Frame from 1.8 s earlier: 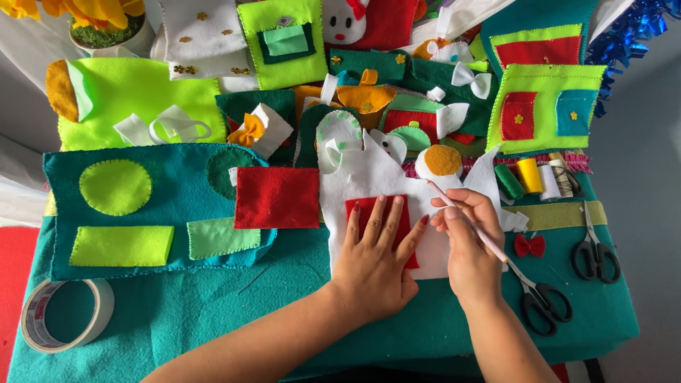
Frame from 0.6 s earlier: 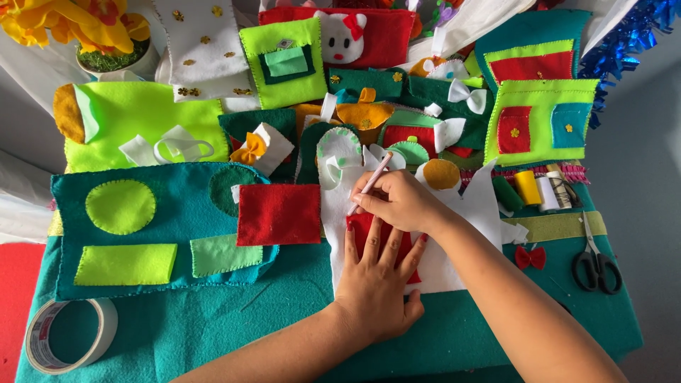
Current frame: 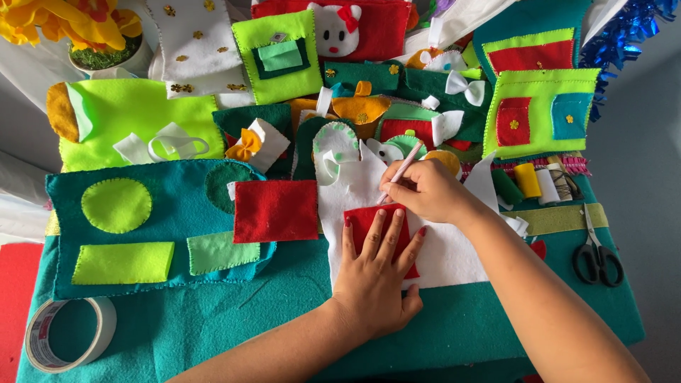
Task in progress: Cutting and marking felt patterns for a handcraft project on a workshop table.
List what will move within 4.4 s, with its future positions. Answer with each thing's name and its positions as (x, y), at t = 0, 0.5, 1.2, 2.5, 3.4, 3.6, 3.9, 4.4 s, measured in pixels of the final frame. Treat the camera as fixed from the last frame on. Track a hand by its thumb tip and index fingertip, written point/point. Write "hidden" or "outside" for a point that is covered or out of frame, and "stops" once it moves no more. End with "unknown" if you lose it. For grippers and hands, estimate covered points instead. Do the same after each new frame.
pink pencil: (399, 173) (432, 170) (379, 178) (450, 178) (583, 272) (583, 291) stops
red felt square: (381, 244) (381, 244) (381, 244) (381, 244) (246, 256) stops
black-handled scissors: (544, 309) (544, 309) (544, 309) (544, 309) (544, 309) (540, 318) (546, 330) (536, 355)
left hand: (420, 289)/(423, 231) (421, 289)/(424, 229) (421, 289)/(422, 232) (419, 294)/(423, 233) (252, 233)/(221, 188) (334, 291)/(326, 244) (363, 275)/(355, 237) (373, 272)/(379, 250)
right hand: (385, 187)/(386, 194) (408, 184)/(407, 188) (364, 192)/(358, 197) (419, 187)/(412, 189) (559, 279)/(564, 267) (531, 307)/(540, 293) (543, 343)/(561, 321) (543, 375)/(534, 351)

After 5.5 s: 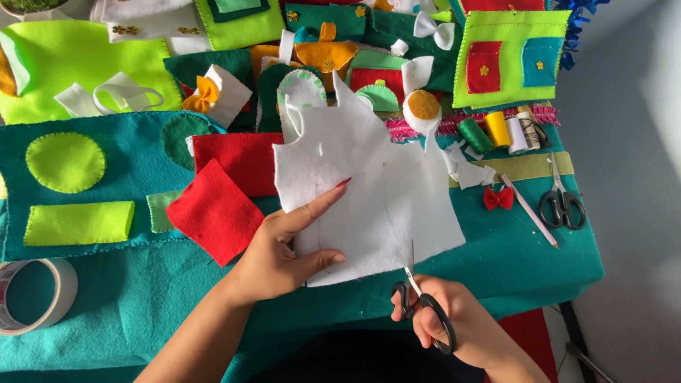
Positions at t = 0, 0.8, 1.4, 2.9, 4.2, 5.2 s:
left hand: (344, 258)/(342, 187) (343, 262)/(323, 175) (346, 269)/(327, 174) (346, 269)/(324, 174) (345, 272)/(325, 177) (346, 279)/(332, 181)
right hand: (424, 308)/(398, 313) (423, 319)/(405, 316) (421, 317)/(399, 314) (417, 313)/(410, 320) (411, 312)/(410, 317) (422, 306)/(400, 308)

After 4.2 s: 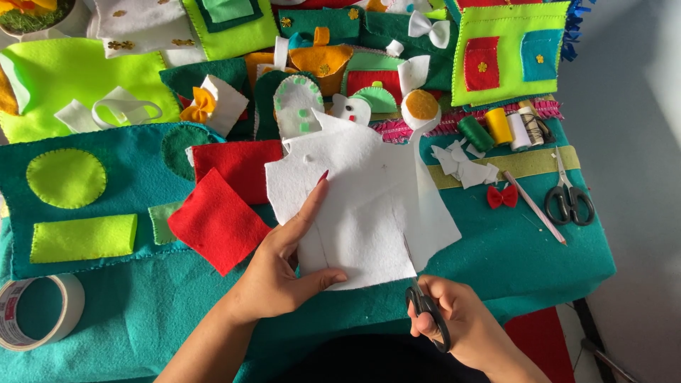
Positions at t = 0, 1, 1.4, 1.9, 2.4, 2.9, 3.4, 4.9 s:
black-handled scissors: (420, 298) (422, 293) (420, 292) (422, 293) (421, 288) (423, 286) (420, 282) (420, 280)
right hand: (415, 316)/(416, 320) (426, 310)/(405, 311) (421, 312)/(410, 314) (424, 308)/(410, 314) (417, 304)/(410, 309) (423, 302)/(406, 309) (414, 298)/(403, 303) (411, 293)/(404, 302)

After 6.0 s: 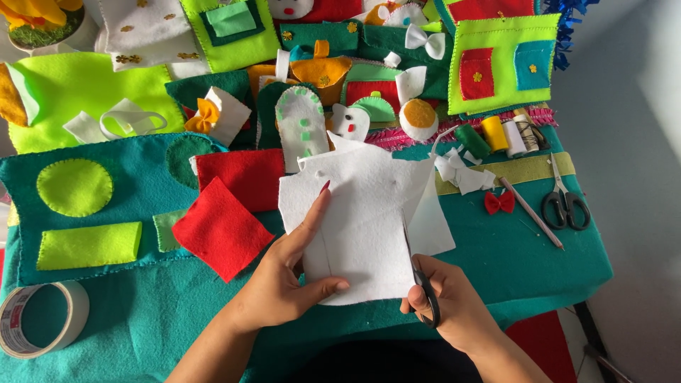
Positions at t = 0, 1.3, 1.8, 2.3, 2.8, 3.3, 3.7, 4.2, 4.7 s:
white felt sheet: (362, 223) (356, 212) (352, 229) (347, 233) (347, 235) (345, 238) stops
black-handled scissors: (418, 276) (412, 300) (422, 300) (421, 298) (421, 302) (416, 300) (418, 298) stops
left hand: (348, 285)/(326, 192) (330, 273)/(325, 214) (344, 291)/(329, 218) (341, 295)/(324, 225) (343, 299)/(325, 225) (343, 301)/(325, 223) stops
right hand: (411, 289)/(405, 296) (389, 333)/(408, 305) (423, 326)/(391, 305) (419, 323)/(391, 301) (421, 327)/(387, 297) (406, 323)/(400, 303) (414, 321)/(389, 293) (412, 318)/(394, 297) (416, 321)/(396, 300)

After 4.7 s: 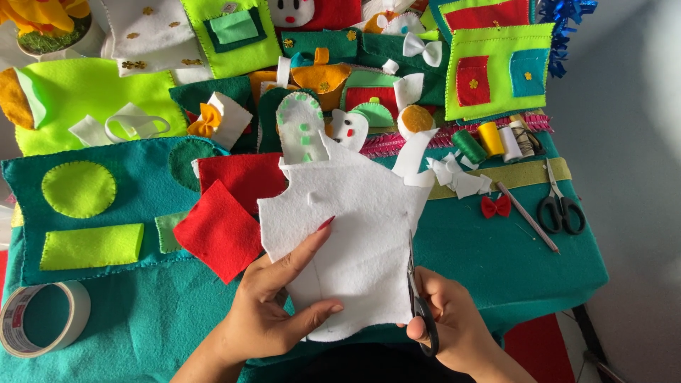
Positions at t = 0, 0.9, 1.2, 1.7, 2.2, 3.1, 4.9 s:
white felt sheet: (343, 242) (346, 249) (346, 249) (349, 254) (346, 251) (346, 256) (354, 216)
black-handled scissors: (417, 298) (418, 296) (417, 293) (420, 293) (418, 289) (428, 303) (402, 315)
left hand: (340, 306)/(324, 228) (342, 314)/(331, 234) (341, 312)/(330, 233) (342, 317)/(333, 239) (338, 314)/(329, 233) (302, 297)/(330, 211) (297, 273)/(308, 269)
right hand: (412, 321)/(393, 302) (415, 321)/(385, 288) (412, 317)/(389, 293) (415, 318)/(390, 292) (412, 314)/(405, 303) (445, 332)/(420, 325) (377, 355)/(398, 296)

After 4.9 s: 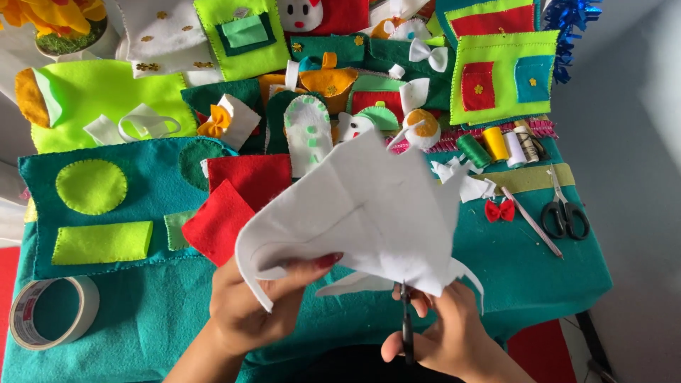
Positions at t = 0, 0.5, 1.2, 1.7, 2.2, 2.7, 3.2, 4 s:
white felt sheet: (362, 218) (344, 226) (408, 190) (387, 187) (389, 189) (391, 189) (385, 194) (383, 197)
black-handled scissors: (406, 317) (394, 287) (430, 305) (425, 294) (427, 292) (430, 293) stops
left hand: (305, 272)/(316, 269) (331, 224)/(333, 186) (353, 240)/(355, 215) (348, 240)/(351, 207) (355, 243)/(359, 211) (354, 244)/(360, 212) (354, 248)/(354, 211) (353, 252)/(356, 216)
right hand: (381, 356)/(403, 298) (380, 306)/(386, 300) (435, 339)/(403, 299) (430, 328)/(409, 306) (432, 325)/(408, 302) (439, 327)/(413, 307) (437, 328)/(419, 311) (435, 333)/(429, 315)

